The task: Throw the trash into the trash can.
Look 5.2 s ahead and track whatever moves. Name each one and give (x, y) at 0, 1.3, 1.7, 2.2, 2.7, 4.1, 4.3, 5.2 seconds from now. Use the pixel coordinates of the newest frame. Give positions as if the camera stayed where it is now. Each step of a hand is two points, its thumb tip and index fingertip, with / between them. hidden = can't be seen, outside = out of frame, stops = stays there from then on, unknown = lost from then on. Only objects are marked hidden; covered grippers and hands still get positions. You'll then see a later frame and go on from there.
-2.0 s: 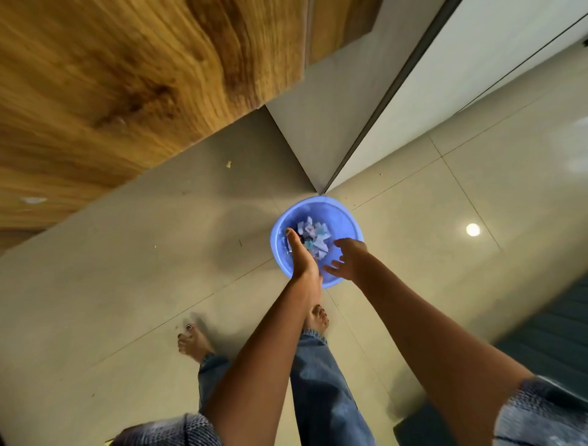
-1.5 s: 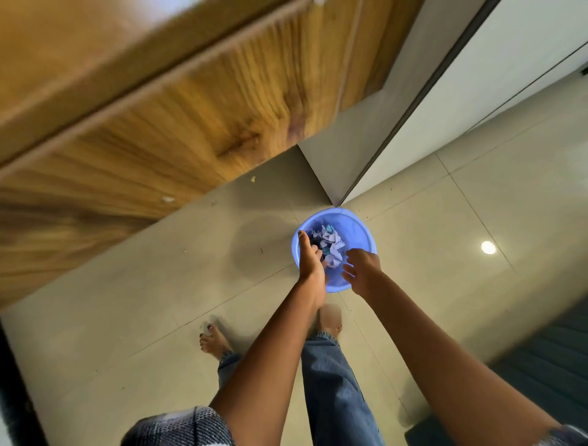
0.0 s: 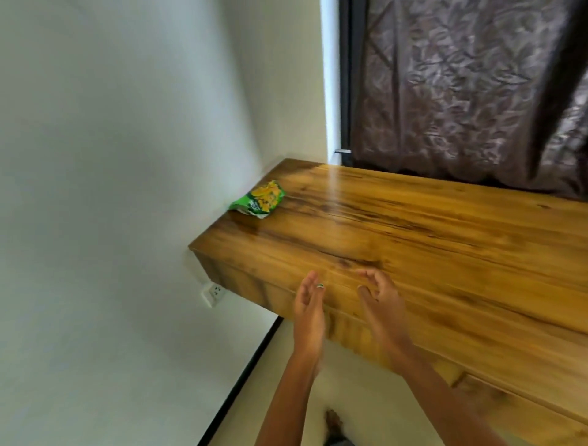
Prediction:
green snack packet: (259, 200) (260, 185) (274, 172) (306, 207) (391, 236) outside outside outside
left hand: (322, 286)/(320, 271) (266, 206)/(268, 193) (282, 188)/(282, 177) (300, 215)/(308, 201) (384, 242)/(398, 228) outside unknown
right hand: (360, 286)/(355, 272) (280, 195)/(280, 187) (287, 213)/(281, 186) (331, 185)/(340, 177) (383, 240)/(396, 226) outside outside outside

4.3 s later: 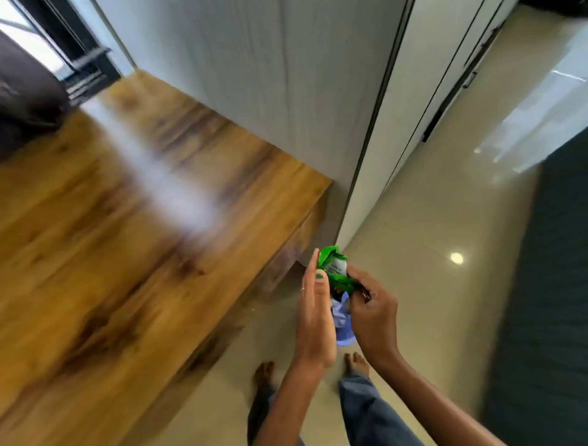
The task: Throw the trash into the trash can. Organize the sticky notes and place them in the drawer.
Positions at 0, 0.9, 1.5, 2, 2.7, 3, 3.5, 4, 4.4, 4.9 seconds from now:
green snack packet: (335, 272) (337, 311) (334, 314) (334, 314) (334, 314) (334, 314) hidden hidden hidden hidden
left hand: (326, 265)/(320, 249) (345, 327)/(333, 318) (335, 325)/(323, 317) (325, 346)/(309, 335) outside/(287, 440) outside outside outside outside outside
right hand: (356, 293)/(340, 265) (354, 307)/(351, 303) (358, 313)/(351, 305) (357, 344)/(348, 328) (342, 423)/(317, 396) outside outside outside outside outside

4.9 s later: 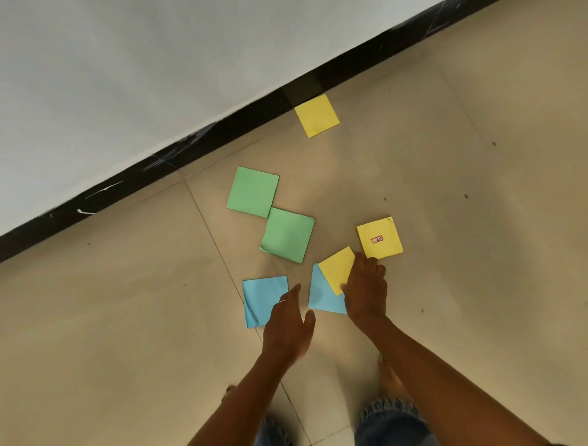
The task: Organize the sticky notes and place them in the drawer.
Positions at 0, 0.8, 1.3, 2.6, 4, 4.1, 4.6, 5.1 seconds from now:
blue sticky note pad: (326, 292) (320, 290) (295, 266) (278, 259) (224, 259) (218, 265) (205, 275) (206, 274)
yellow sticky note pad: (338, 269) (335, 257) (320, 271) (286, 281) (232, 282) (220, 273) (208, 283) (210, 280)
yellow sticky note pad with label: (379, 238) (379, 238) (379, 238) (305, 257) hidden hidden hidden hidden
green sticky note pad: (288, 235) (288, 235) (288, 235) (288, 235) (255, 255) (249, 255) (233, 260) (236, 263)
green sticky note pad: (253, 191) (253, 191) (253, 191) (253, 191) (253, 191) (253, 191) (253, 191) (222, 236)
left hand: (312, 306)/(297, 280) (306, 263)/(307, 269) (293, 266)/(297, 265) (280, 261)/(282, 262) (220, 258)/(241, 261) (227, 258)/(240, 262) (221, 268)/(220, 271) (222, 264)/(225, 265)
right hand: (347, 280)/(362, 255) (345, 264)/(344, 260) (329, 268)/(330, 275) (300, 256)/(313, 258) (264, 255)/(267, 255) (258, 255)/(263, 253) (269, 217)/(269, 193) (240, 235)/(229, 228)

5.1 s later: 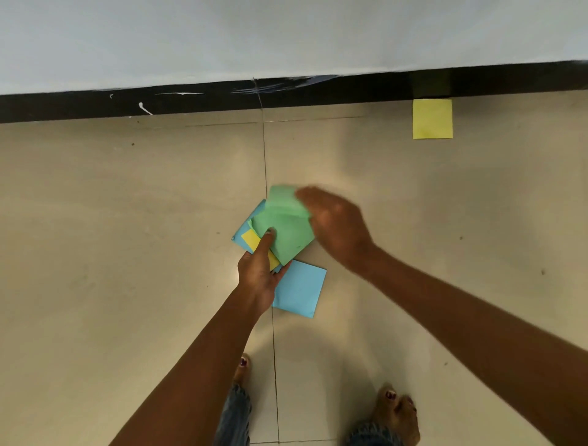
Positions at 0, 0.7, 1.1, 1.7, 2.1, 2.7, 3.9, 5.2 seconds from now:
blue sticky note pad: (244, 231) (221, 239) (224, 239) (309, 196) (318, 191) (325, 244) hidden hidden
yellow sticky note pad: (253, 241) (225, 247) (228, 249) hidden hidden hidden hidden hidden
green sticky note pad: (285, 235) (286, 239) (291, 239) (372, 211) (383, 206) (398, 266) hidden hidden
green sticky note pad: (288, 201) (258, 238) (260, 239) (365, 192) (375, 189) (388, 246) hidden hidden
blue sticky note pad: (300, 288) (300, 288) (331, 241) (349, 202) (359, 196) (369, 254) hidden hidden
thin yellow sticky note: (433, 119) (433, 119) (433, 119) (433, 119) (433, 119) (471, 173) hidden hidden
left hand: (275, 231)/(275, 233) (253, 239)/(245, 235) (257, 240)/(251, 236) (342, 202)/(336, 194) (349, 197)/(343, 192) (360, 254)/(351, 246) unknown
right hand: (314, 210)/(301, 197) (295, 331)/(311, 276) (339, 242)/(343, 242) (386, 173)/(395, 156) (421, 120)/(439, 111) (478, 190)/(474, 189) unknown

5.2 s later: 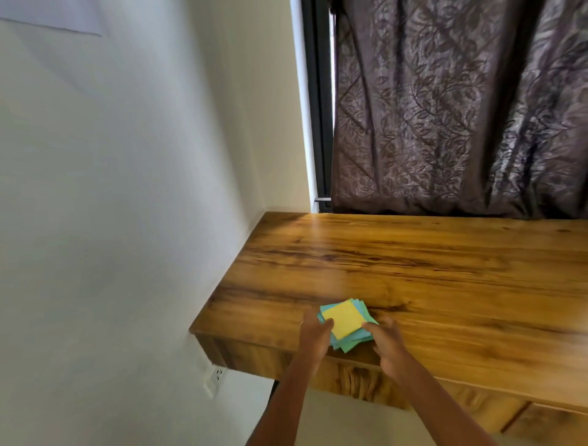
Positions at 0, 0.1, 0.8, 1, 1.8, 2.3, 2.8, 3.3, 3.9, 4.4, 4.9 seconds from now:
blue sticky note pad: (354, 333) (329, 327) stops
thin yellow sticky note: (344, 318) (341, 317) (341, 317) (341, 317) (341, 317) (341, 317) (341, 317) (341, 317) (336, 318) (337, 321) (398, 323)
wooden desk drawer: (367, 384) (367, 384) (367, 384) (367, 384) (348, 421) outside outside outside stops
left hand: (331, 322)/(327, 312) (317, 321)/(307, 310) (317, 367)/(313, 339) (310, 378)/(311, 343) (305, 376)/(307, 345) (298, 415)/(299, 365) outside/(310, 392) (312, 409)/(321, 385) (305, 362)/(310, 345) (317, 325)/(316, 310) (318, 317)/(318, 308)
right hand: (361, 322)/(376, 316) (374, 329)/(386, 322) (347, 411)/(342, 407) (343, 409)/(342, 395) (329, 441)/(319, 438) (334, 383)/(326, 384) (328, 332)/(360, 311) (317, 333)/(360, 300) (318, 329)/(350, 308) (326, 325)/(337, 320) (390, 331)/(391, 327)

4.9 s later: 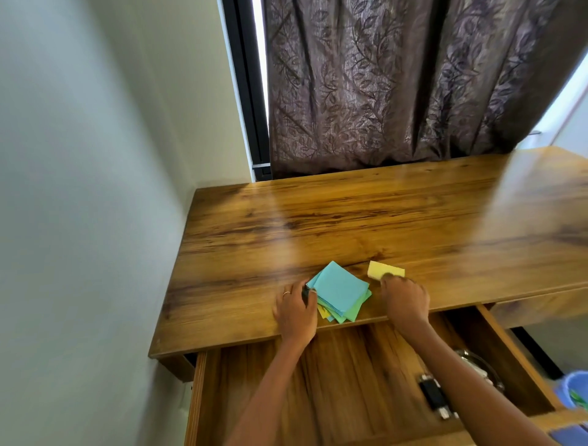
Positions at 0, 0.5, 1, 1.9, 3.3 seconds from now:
green sticky note pad: (356, 309) hidden hidden (330, 286) (270, 304)
blue sticky note pad: (339, 286) (338, 285) (335, 278) (254, 286) (168, 265)
left hand: (311, 288)/(304, 280) (311, 289)/(308, 283) (307, 281)/(312, 279) (281, 293)/(275, 286) (262, 294)/(272, 288)
right hand: (387, 280)/(383, 276) (323, 311)/(344, 266) (320, 301)/(345, 255) (319, 301)/(336, 274) (267, 295)/(265, 283)

